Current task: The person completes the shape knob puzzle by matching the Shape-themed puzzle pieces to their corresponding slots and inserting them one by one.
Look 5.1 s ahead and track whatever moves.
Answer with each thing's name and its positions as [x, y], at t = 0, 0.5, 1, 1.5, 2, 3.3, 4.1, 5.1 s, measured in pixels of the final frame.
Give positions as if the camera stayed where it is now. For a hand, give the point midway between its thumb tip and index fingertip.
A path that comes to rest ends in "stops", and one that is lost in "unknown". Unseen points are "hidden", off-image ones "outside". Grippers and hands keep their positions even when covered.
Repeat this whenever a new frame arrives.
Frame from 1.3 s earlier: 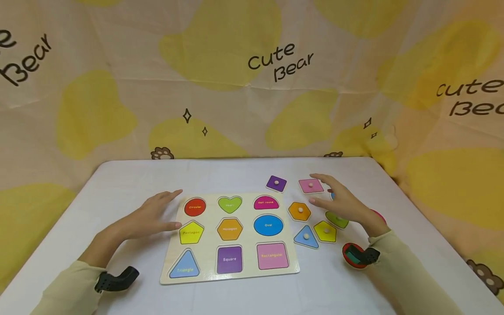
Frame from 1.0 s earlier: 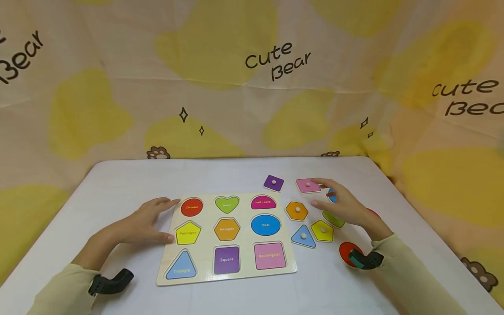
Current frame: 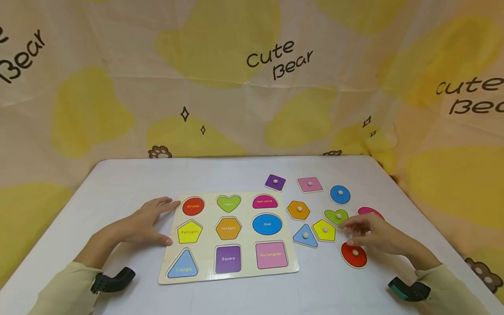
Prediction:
red circle puzzle piece: [354, 255] [354, 254] [343, 241] [313, 222] [277, 210] [226, 201] [200, 200] [193, 201]
right hand: [341, 236] [353, 253] [341, 240] [310, 221] [275, 209] [223, 200] [198, 198] [189, 200]

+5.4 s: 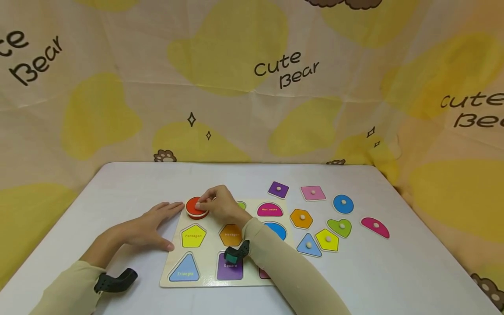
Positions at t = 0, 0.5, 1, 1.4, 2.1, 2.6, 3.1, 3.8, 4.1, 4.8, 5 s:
right hand: [193, 207] [194, 209] [194, 210] [193, 210] [193, 201] [205, 198] [221, 199] [249, 205] [261, 205] [292, 204] [297, 204]

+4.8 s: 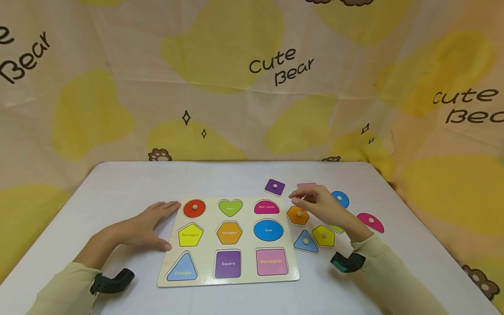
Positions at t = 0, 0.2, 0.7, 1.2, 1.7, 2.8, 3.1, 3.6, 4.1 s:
green heart puzzle piece: [337, 228] [337, 228] [337, 228] [337, 228] [336, 224] [333, 220] [328, 215] [319, 209] [311, 202]
right hand: [289, 201] [293, 201] [308, 199] [321, 211] [332, 221] [332, 219] [328, 216] [318, 209] [310, 203]

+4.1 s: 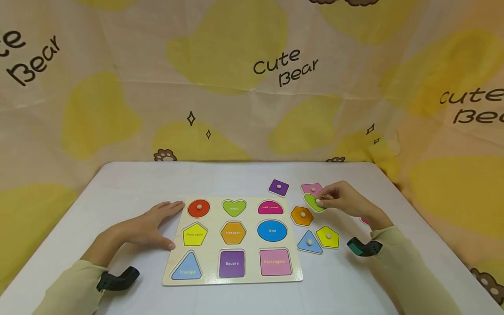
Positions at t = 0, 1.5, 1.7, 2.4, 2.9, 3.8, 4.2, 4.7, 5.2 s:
green heart puzzle piece: [315, 203] [276, 194] [273, 194] [252, 194] [237, 195] [230, 197] [230, 201] [232, 205] [233, 206]
right hand: [315, 204] [276, 195] [272, 194] [251, 194] [236, 194] [228, 196] [228, 200] [230, 203] [230, 204]

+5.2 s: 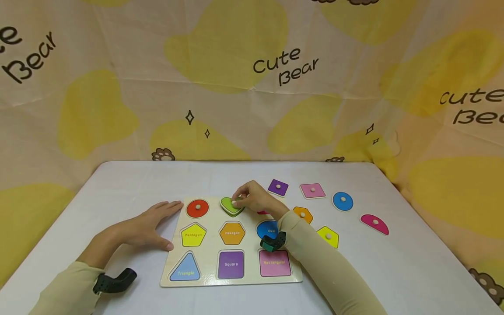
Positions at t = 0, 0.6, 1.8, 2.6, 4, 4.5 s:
right hand: [229, 204] [229, 207] [228, 199] [241, 196] [294, 193] [316, 191]

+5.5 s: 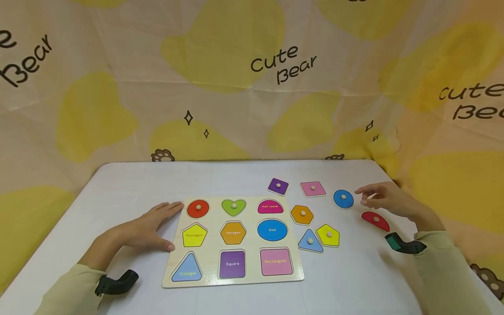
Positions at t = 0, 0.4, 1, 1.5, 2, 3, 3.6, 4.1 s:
magenta semicircle puzzle piece: [376, 220] [376, 220] [375, 221] [376, 220] [373, 216] [353, 207] [343, 203] [334, 199]
right hand: [357, 199] [366, 209] [373, 220] [374, 221] [371, 216] [349, 207] [338, 203] [329, 200]

